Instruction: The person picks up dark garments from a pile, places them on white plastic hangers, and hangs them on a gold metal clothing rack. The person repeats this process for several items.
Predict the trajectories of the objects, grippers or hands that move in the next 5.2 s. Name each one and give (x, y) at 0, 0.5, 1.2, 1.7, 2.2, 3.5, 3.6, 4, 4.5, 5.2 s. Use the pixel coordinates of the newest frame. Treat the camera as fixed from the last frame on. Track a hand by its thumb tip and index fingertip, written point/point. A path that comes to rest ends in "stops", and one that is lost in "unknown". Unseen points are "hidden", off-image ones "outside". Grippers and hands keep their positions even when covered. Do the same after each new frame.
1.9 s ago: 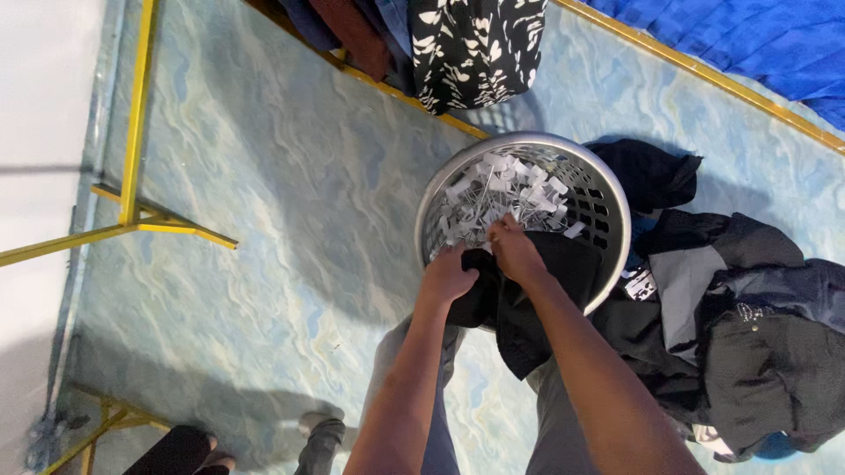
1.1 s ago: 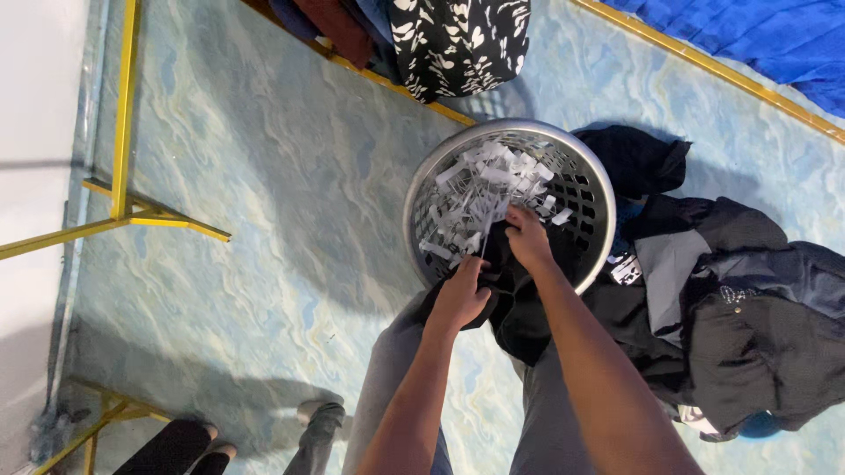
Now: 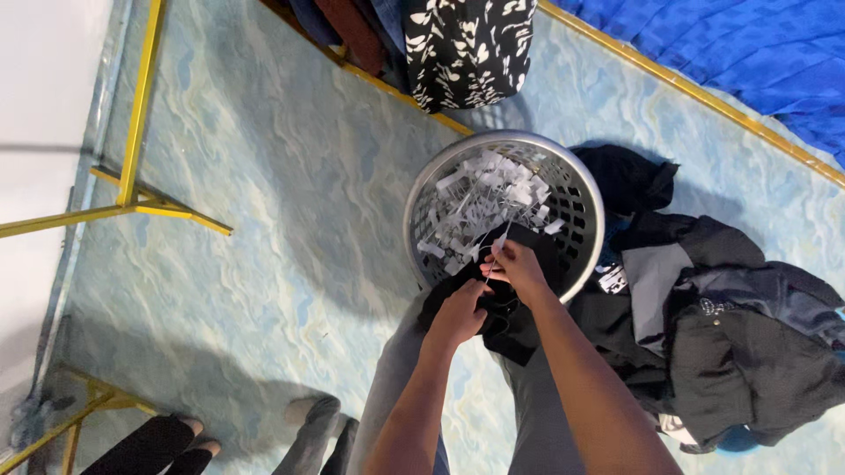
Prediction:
black garment: (502, 301) (486, 274) (495, 294) (496, 283) (500, 296) (506, 318) (508, 332) (516, 348) (534, 355) (624, 408)
white plastic clip hanger: (499, 247) (511, 265) (510, 258) (524, 255) (545, 244) (583, 296) (594, 300) (629, 323) (659, 333) (678, 368)
left hand: (482, 311)/(485, 292) (500, 321)/(500, 280) (487, 315)/(485, 249) (485, 313)/(489, 296) (470, 336)/(482, 333) (492, 257)/(495, 243) (498, 266)/(503, 247) (515, 280)/(520, 254) (563, 302)/(559, 278) (666, 354)/(641, 352)
right hand: (494, 246)/(488, 249) (515, 261)/(510, 270) (507, 260)/(504, 267) (521, 257)/(516, 262) (548, 250)/(537, 257) (609, 322)/(593, 305) (616, 311)/(600, 302) (642, 322)/(634, 314) (664, 330)/(650, 319) (709, 392)/(709, 361)

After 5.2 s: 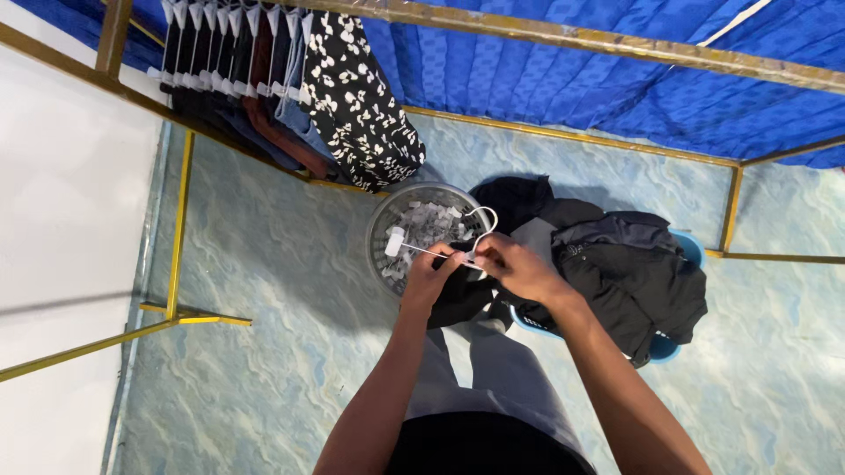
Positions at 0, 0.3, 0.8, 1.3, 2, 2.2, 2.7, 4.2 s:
black garment: (458, 293) (468, 298) (502, 291) (544, 296) (543, 277) (545, 280) (533, 282) (457, 244)
white plastic clip hanger: (469, 260) (467, 259) (471, 251) (499, 246) (509, 240) (513, 238) (531, 244) (493, 223)
left hand: (460, 255)/(457, 262) (455, 256)/(454, 261) (511, 260)/(515, 260) (541, 254)/(542, 255) (518, 239)/(527, 246) (521, 238)/(529, 246) (534, 250)/(531, 249) (415, 253)/(412, 238)
right hand: (477, 262)/(480, 251) (531, 274)/(524, 250) (543, 283)/(538, 260) (576, 272)/(572, 254) (590, 262)/(583, 245) (594, 258)/(586, 246) (537, 240)/(534, 239) (489, 240)/(486, 233)

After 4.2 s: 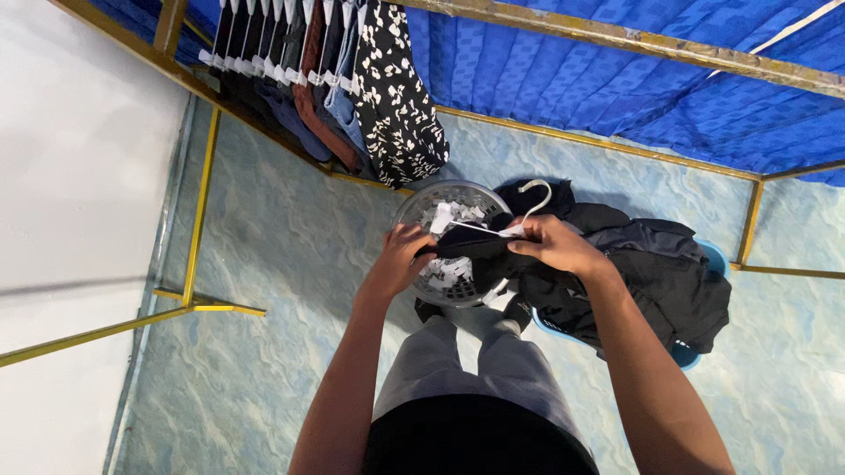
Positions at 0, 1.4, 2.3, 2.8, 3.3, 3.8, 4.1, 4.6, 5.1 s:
black garment: (478, 251) (503, 258) (471, 246) (467, 260) (460, 253) (465, 249) (461, 248) (465, 249) (467, 260)
white plastic clip hanger: (515, 232) (547, 242) (520, 246) (538, 251) (527, 256) (525, 252) (532, 245) (543, 228) (541, 232)
left hand: (435, 258)/(434, 242) (486, 242)/(473, 227) (453, 228)/(441, 217) (479, 242)/(465, 229) (473, 232)/(453, 232) (475, 249)/(471, 234) (473, 245)/(464, 239) (475, 249)/(466, 238) (469, 244)/(460, 235)
right hand: (511, 249)/(507, 241) (542, 255)/(539, 245) (515, 255)/(542, 259) (484, 233)/(484, 224) (490, 248)/(486, 237) (488, 246)/(486, 239) (496, 240)/(497, 235) (488, 239)/(489, 229) (481, 245)/(479, 229)

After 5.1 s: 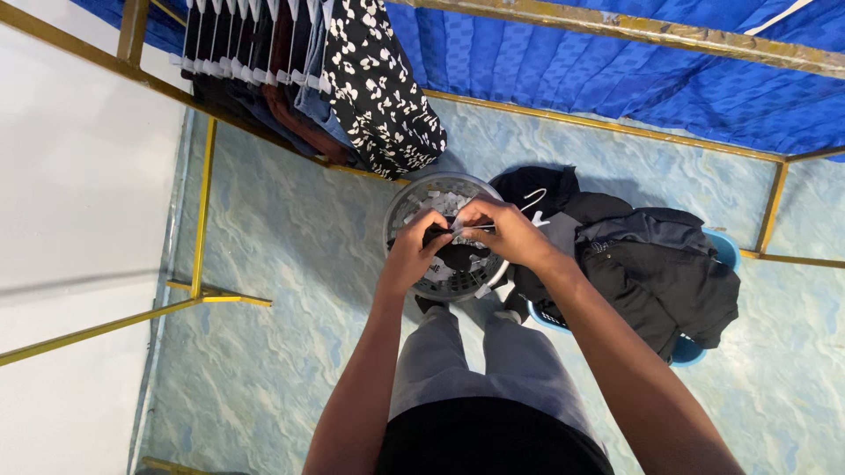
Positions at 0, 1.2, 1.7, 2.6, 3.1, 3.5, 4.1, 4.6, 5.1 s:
black garment: (449, 251) (454, 237) (466, 238) (464, 237) (421, 214) (458, 254) (446, 223) (442, 232) (470, 256)
white plastic clip hanger: (526, 223) (505, 207) (473, 212) (483, 223) (507, 228) (538, 240) (548, 229) (520, 235) (541, 237)
left hand: (451, 234)/(442, 225) (422, 211)/(419, 205) (397, 213)/(395, 206) (407, 221)/(403, 212) (446, 230)/(441, 218) (463, 237)/(455, 226) (461, 221)/(447, 218) (451, 214)/(437, 211) (469, 237)/(457, 196)
right hand: (464, 236)/(463, 219) (502, 240)/(508, 227) (531, 255)/(532, 247) (554, 244)/(541, 219) (530, 221)/(534, 200) (468, 236)/(465, 217) (475, 228)/(476, 216) (464, 237)/(464, 205) (469, 236)/(465, 225)

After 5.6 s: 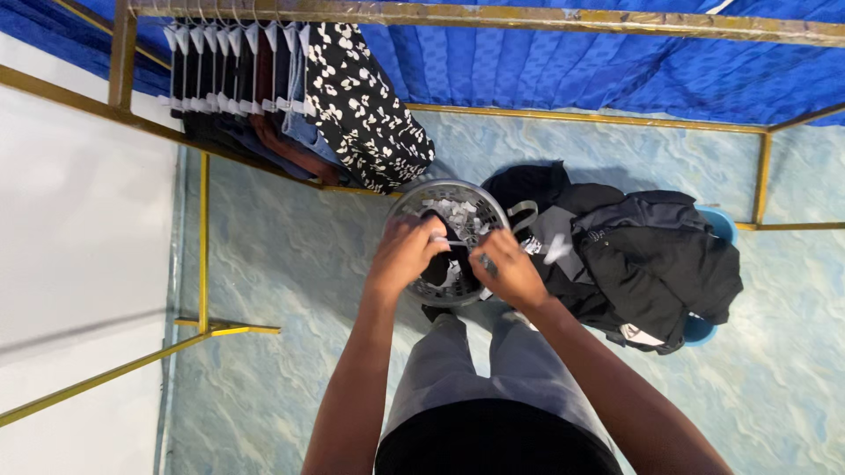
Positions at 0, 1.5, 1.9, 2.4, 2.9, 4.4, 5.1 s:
black garment: (442, 257) (432, 263) (444, 258) (441, 261) (481, 251) (497, 275) (467, 225)
white plastic clip hanger: (512, 245) (465, 223) (435, 231) (430, 233) (450, 235) (451, 247) (474, 209)
left hand: (447, 244)/(439, 232) (392, 242)/(394, 230) (370, 246)/(376, 236) (366, 239)/(370, 236) (490, 262)/(483, 250) (499, 255)/(495, 251) (481, 259)/(486, 250)
right hand: (473, 262)/(475, 255) (480, 246)/(487, 241) (500, 258)/(503, 235) (502, 233)/(507, 234) (509, 232)/(514, 231) (508, 250)/(516, 242) (497, 245)/(490, 246)

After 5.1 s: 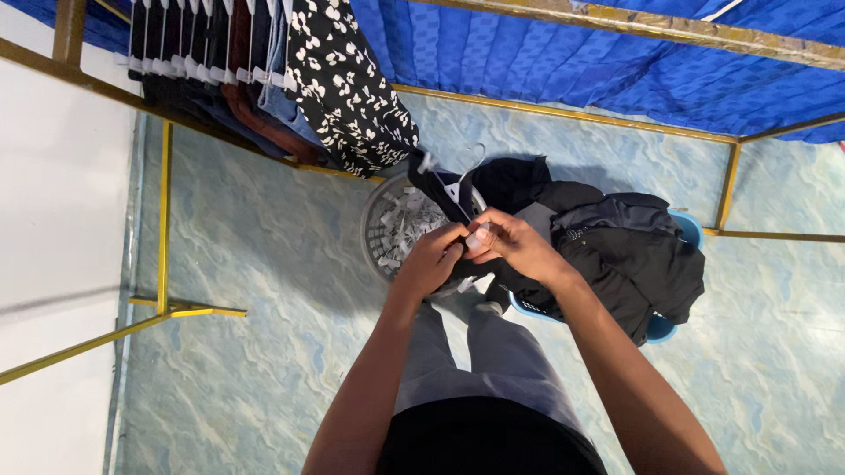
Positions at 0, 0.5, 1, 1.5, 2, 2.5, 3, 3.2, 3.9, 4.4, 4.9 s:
black garment: (449, 211) (440, 264) (431, 282) (425, 242) (425, 245) (423, 235) (421, 234) (420, 234) (417, 231) (416, 229) (423, 239)
white plastic clip hanger: (456, 195) (469, 223) (460, 243) (486, 237) (485, 238) (481, 237) (482, 232) (480, 232) (475, 236) stops
left hand: (461, 246)/(467, 237) (440, 264)/(445, 230) (420, 264)/(416, 236) (404, 240)/(402, 231) (423, 224)/(420, 219) (411, 220)/(413, 215) (418, 223)/(418, 216) (416, 222)/(412, 216) (406, 214)/(406, 211) (405, 217)/(405, 212) (413, 224)/(421, 216)
right hand: (478, 232)/(470, 233) (463, 260)/(458, 241) (435, 267)/(430, 241) (457, 241)/(459, 225) (460, 239)/(463, 219) (457, 241)/(467, 215) (460, 226)/(468, 210) (453, 228)/(466, 211) (451, 231)/(453, 218) (455, 230)/(457, 224) (447, 230)/(449, 222)

